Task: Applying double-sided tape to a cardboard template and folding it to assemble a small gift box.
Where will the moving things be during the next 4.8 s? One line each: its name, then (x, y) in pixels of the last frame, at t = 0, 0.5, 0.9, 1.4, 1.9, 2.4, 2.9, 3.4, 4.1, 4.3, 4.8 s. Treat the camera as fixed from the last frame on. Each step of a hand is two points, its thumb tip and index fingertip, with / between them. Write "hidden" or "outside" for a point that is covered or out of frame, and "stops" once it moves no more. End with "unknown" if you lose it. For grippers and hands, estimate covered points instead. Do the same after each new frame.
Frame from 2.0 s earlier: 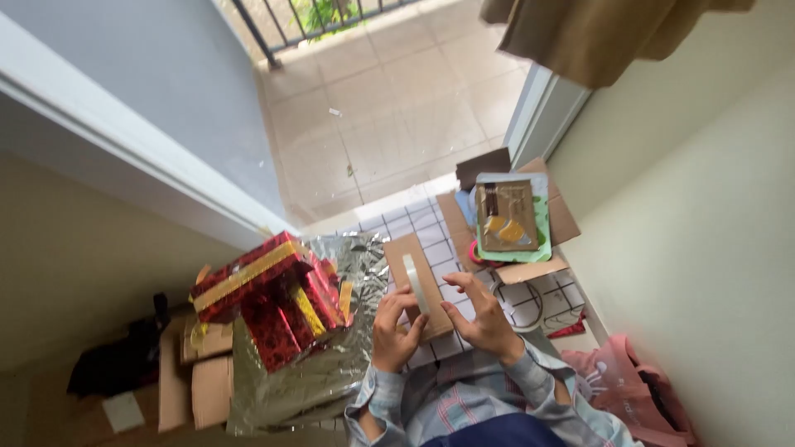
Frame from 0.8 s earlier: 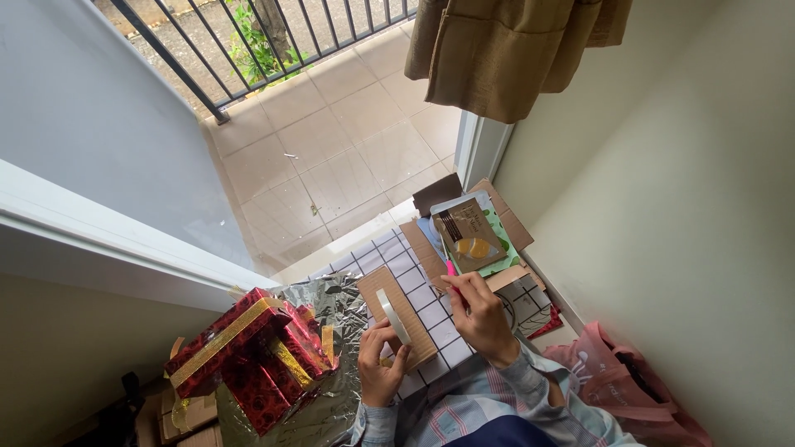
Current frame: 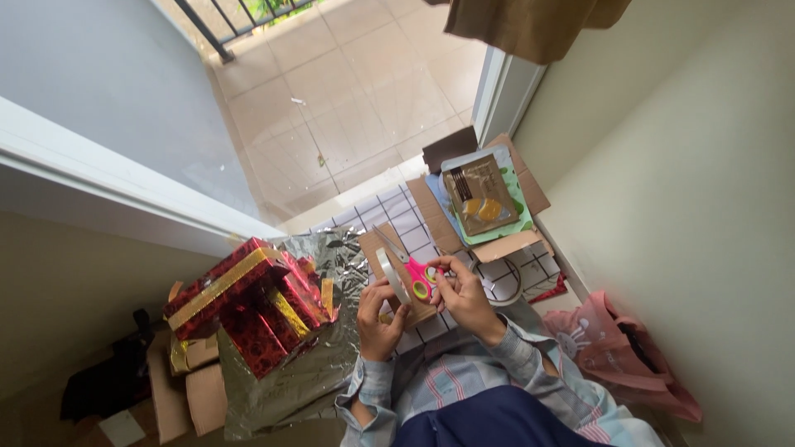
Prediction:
roll of whitish tape: (393, 277) (392, 276) (392, 276) (397, 281) (393, 274) (392, 273) (391, 274) (391, 273) (391, 272) (386, 265) (368, 250)
pink-handled scissors: (409, 263) (404, 259) (405, 257) (407, 260) (428, 275) (469, 291) (457, 293) (450, 289) (449, 286) (450, 287) (457, 263)
left hand: (412, 301)/(401, 293) (410, 302)/(400, 293) (408, 303)/(399, 292) (411, 309)/(402, 293) (408, 304)/(401, 293) (408, 303)/(403, 293) (408, 304)/(402, 292) (408, 304)/(402, 291) (406, 302)/(401, 290) (397, 293)/(400, 286) (379, 271)/(387, 263)
right hand: (436, 274)/(427, 264) (416, 280)/(419, 267) (415, 282)/(411, 260) (421, 283)/(409, 259) (444, 299)/(430, 273) (506, 308)/(478, 284) (486, 302)/(466, 285) (478, 303)/(458, 281) (476, 294)/(457, 278) (479, 288)/(456, 277) (478, 294)/(462, 267)

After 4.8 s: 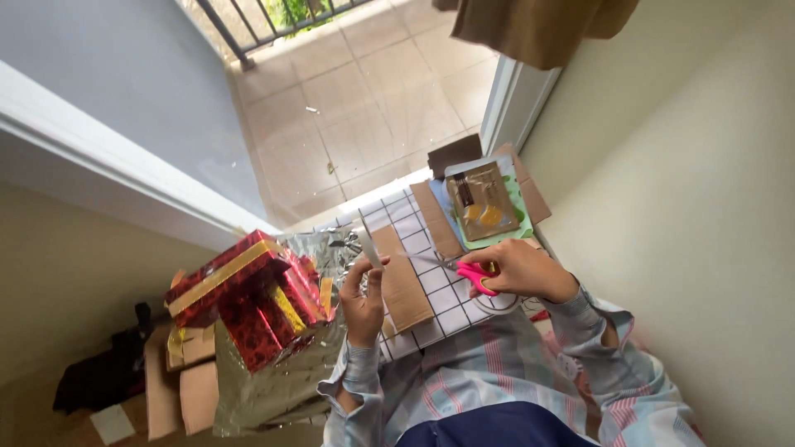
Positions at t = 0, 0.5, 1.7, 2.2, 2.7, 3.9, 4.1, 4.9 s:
roll of whitish tape: (368, 248) (468, 197) (473, 202) stops
pink-handled scissors: (455, 266) (501, 205) stops
left hand: (376, 269)/(385, 262) (481, 226)/(479, 218) (431, 239)/(429, 217) (404, 316)/(396, 293) stops
right hand: (474, 297)/(460, 270) (499, 230)/(508, 214) (471, 256)/(468, 246) (414, 305)/(410, 292) (410, 308)/(410, 299) (408, 308)/(406, 306) stops

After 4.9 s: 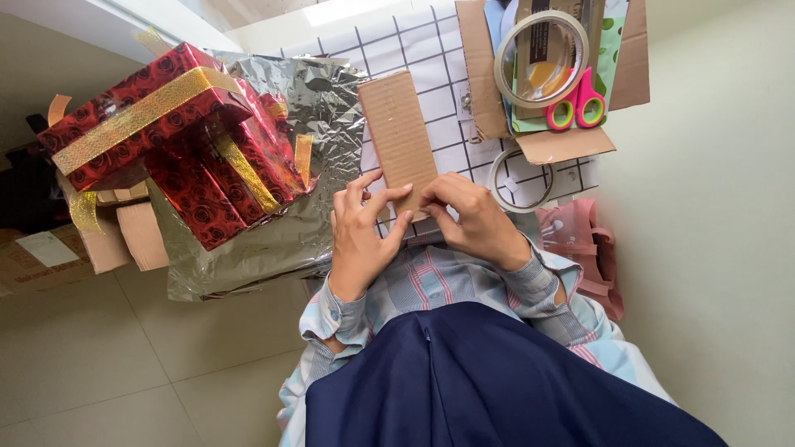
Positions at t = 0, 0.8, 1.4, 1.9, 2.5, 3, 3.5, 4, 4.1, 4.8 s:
left hand: (409, 215)/(408, 190) (419, 217)/(412, 198) (416, 204)/(408, 207) (417, 203)/(411, 208) (415, 211)/(406, 185) stops
right hand: (425, 204)/(422, 208) (427, 197)/(420, 204) (425, 196)/(414, 190) (425, 201)/(423, 196) stops

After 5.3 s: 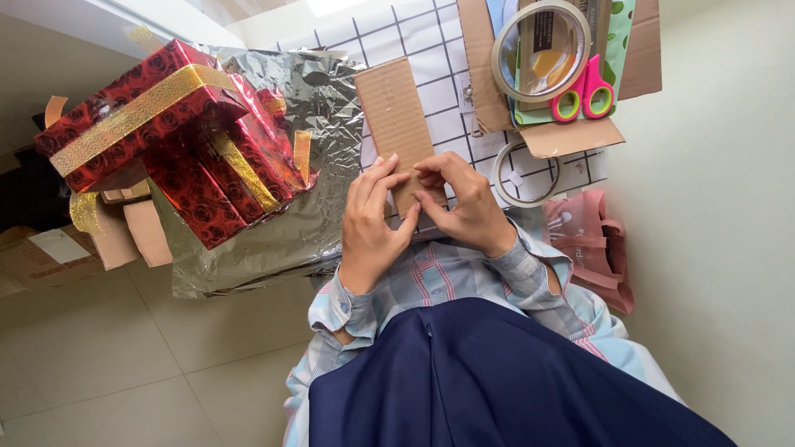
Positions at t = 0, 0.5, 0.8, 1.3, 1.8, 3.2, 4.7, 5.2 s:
brown cardboard box template: (397, 134) (397, 134) (397, 134) (397, 134) (397, 134) (400, 140) (416, 206) (420, 193)
left hand: (418, 206)/(408, 176) (416, 198)/(407, 176) (413, 190)/(406, 177) (407, 183)/(404, 184) (412, 191)/(405, 183) (416, 211)/(411, 183) (416, 251)/(400, 223) (407, 203)/(387, 168)
right hand: (416, 191)/(415, 171) (418, 182)/(412, 162) (418, 181)/(414, 161) (419, 189)/(412, 162) (418, 186)/(410, 161) (427, 206)/(407, 172) (432, 245)/(428, 217) (436, 220)/(425, 187)

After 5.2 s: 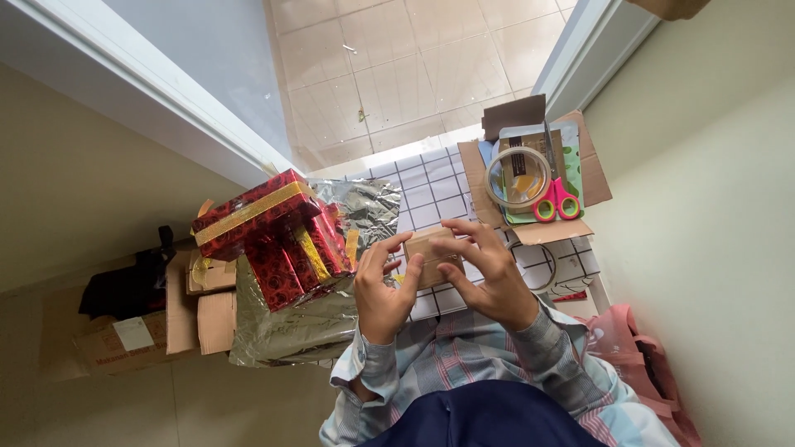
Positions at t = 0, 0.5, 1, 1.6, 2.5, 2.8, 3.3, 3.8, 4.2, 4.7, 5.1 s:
brown cardboard box template: (432, 256) (422, 233) (423, 232) (428, 233) stops
left hand: (421, 256)/(409, 235) (410, 223)/(405, 207) (403, 218)/(406, 217) (405, 218)/(408, 218) (418, 239)/(411, 217) (417, 243)/(411, 221) (421, 247)/(419, 236) (424, 246)/(423, 234) stops
right hand: (440, 265)/(432, 242) (433, 237)/(418, 227) (436, 240)/(418, 221) (440, 242)/(420, 227) (442, 249)/(424, 239) (441, 249)/(423, 239) (431, 250)/(422, 238) (436, 247)/(423, 239) stops

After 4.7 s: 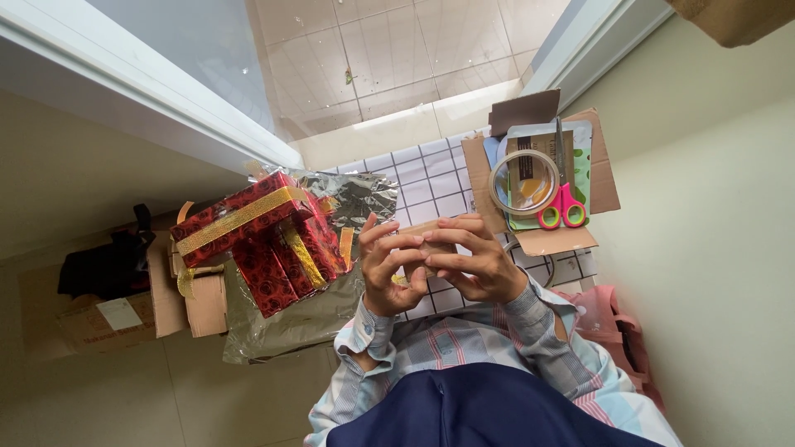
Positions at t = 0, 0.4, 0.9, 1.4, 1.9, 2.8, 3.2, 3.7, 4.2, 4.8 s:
roll of whitish tape: (524, 183) (524, 183) (524, 183) (524, 183) (524, 183) (529, 177) (512, 183) (539, 186) (533, 254) (509, 259)
left hand: (421, 268)/(426, 256) (423, 270)/(426, 257) (423, 269)/(426, 256) (422, 268)/(426, 255) (445, 286)/(448, 275) (568, 224)/(565, 203) (544, 215)/(550, 198) (565, 216)/(567, 212) (542, 288)/(522, 275) (511, 283)/(497, 258)
right hand: (438, 274)/(423, 264) (437, 273)/(426, 266) (436, 274)/(426, 265) (437, 274)/(425, 264) (467, 274)/(457, 261) (577, 223)/(581, 206) (560, 213)/(562, 193) (593, 208)/(600, 189) (587, 242)/(595, 229) (561, 244)/(554, 246)

